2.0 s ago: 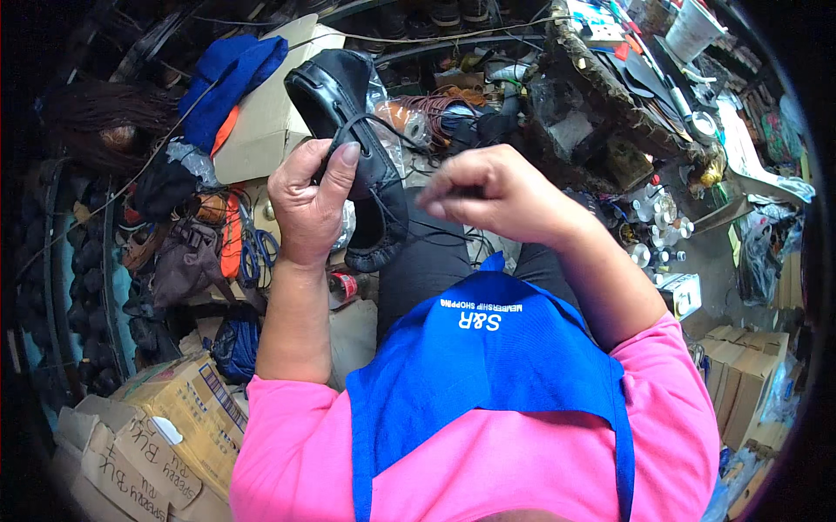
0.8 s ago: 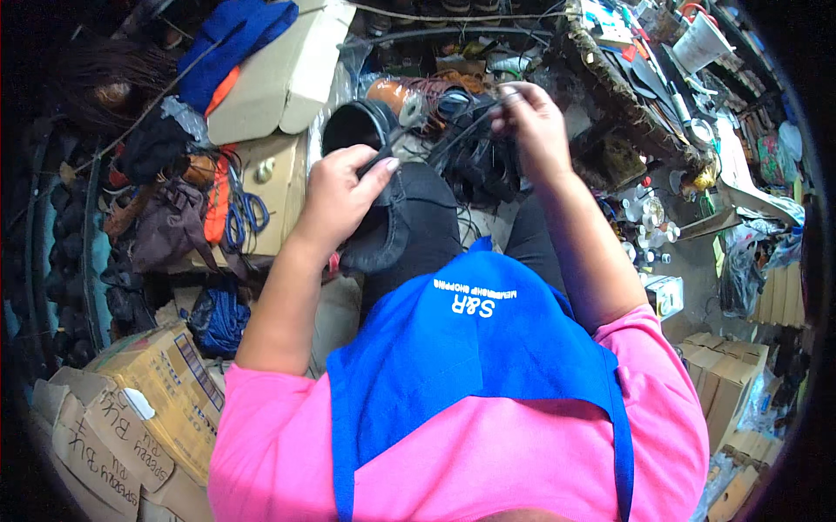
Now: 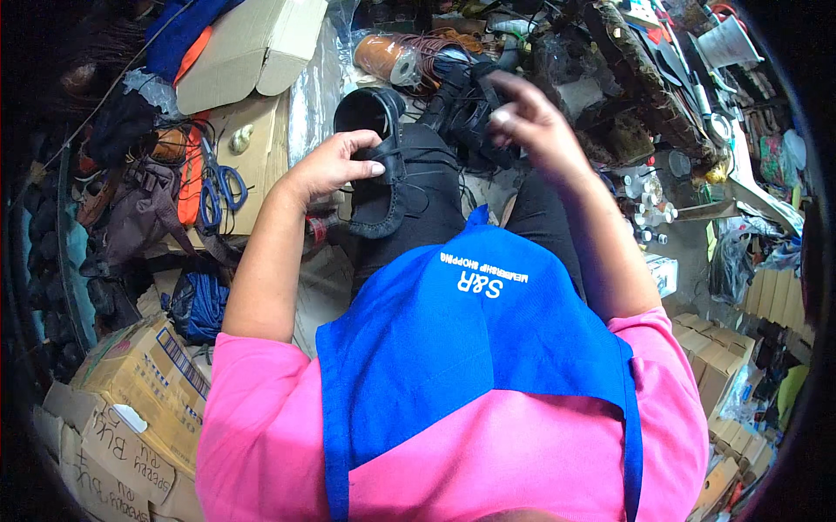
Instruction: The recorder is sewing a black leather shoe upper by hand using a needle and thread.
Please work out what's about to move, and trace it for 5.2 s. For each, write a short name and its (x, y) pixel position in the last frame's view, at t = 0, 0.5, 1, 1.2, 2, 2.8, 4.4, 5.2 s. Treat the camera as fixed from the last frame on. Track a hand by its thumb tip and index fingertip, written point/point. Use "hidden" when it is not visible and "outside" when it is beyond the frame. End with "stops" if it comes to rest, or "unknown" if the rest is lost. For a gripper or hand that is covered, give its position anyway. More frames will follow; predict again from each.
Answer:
black leather shoe upper: (375, 159) (376, 160) (391, 179) (402, 176) (409, 180) (403, 178) (377, 181) (386, 180)
needle with black thread: (438, 139) (412, 172) (432, 170) (439, 172) (444, 174) (427, 171) (361, 156) (401, 171)
left hand: (382, 173)/(386, 164) (384, 172)/(389, 161) (408, 165)/(417, 144) (417, 165)/(431, 142) (421, 167)/(426, 150) (417, 169)/(423, 152) (344, 161)/(354, 143) (386, 177)/(395, 170)
right hand: (497, 116)/(489, 91) (434, 177)/(417, 166) (444, 170)/(436, 168) (451, 171)/(440, 171) (456, 176)/(446, 173) (453, 169)/(456, 165) (408, 194)/(394, 146) (433, 169)/(421, 145)

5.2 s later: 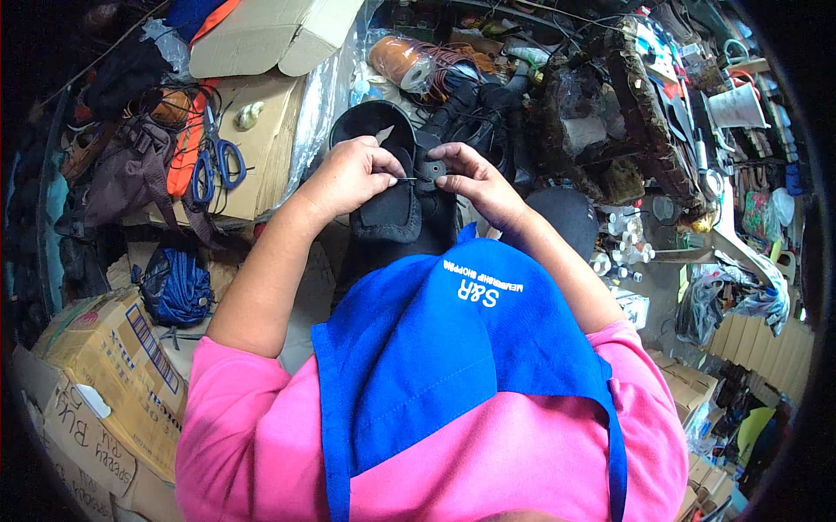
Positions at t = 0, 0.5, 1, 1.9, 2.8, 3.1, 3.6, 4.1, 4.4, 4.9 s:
black leather shoe upper: (389, 185) (395, 169) (383, 181) (381, 175) (376, 177) (377, 178) (376, 178) (379, 182) stops
left hand: (389, 182)/(399, 176) (396, 180)/(402, 172) (375, 183)/(387, 174) (377, 189)/(384, 182) (367, 189)/(375, 180) (367, 191)/(374, 182) (366, 187)/(372, 180) (376, 186)/(382, 179) (380, 188)/(386, 179) (381, 187)/(389, 179)
right hand: (438, 182)/(429, 155) (424, 190)/(421, 171) (411, 196)/(415, 172) (405, 199)/(411, 174) (401, 196)/(407, 170) (397, 200)/(403, 172) (394, 201)/(400, 173) (405, 175)/(407, 158) (417, 172)/(404, 156) (418, 172)/(405, 153)

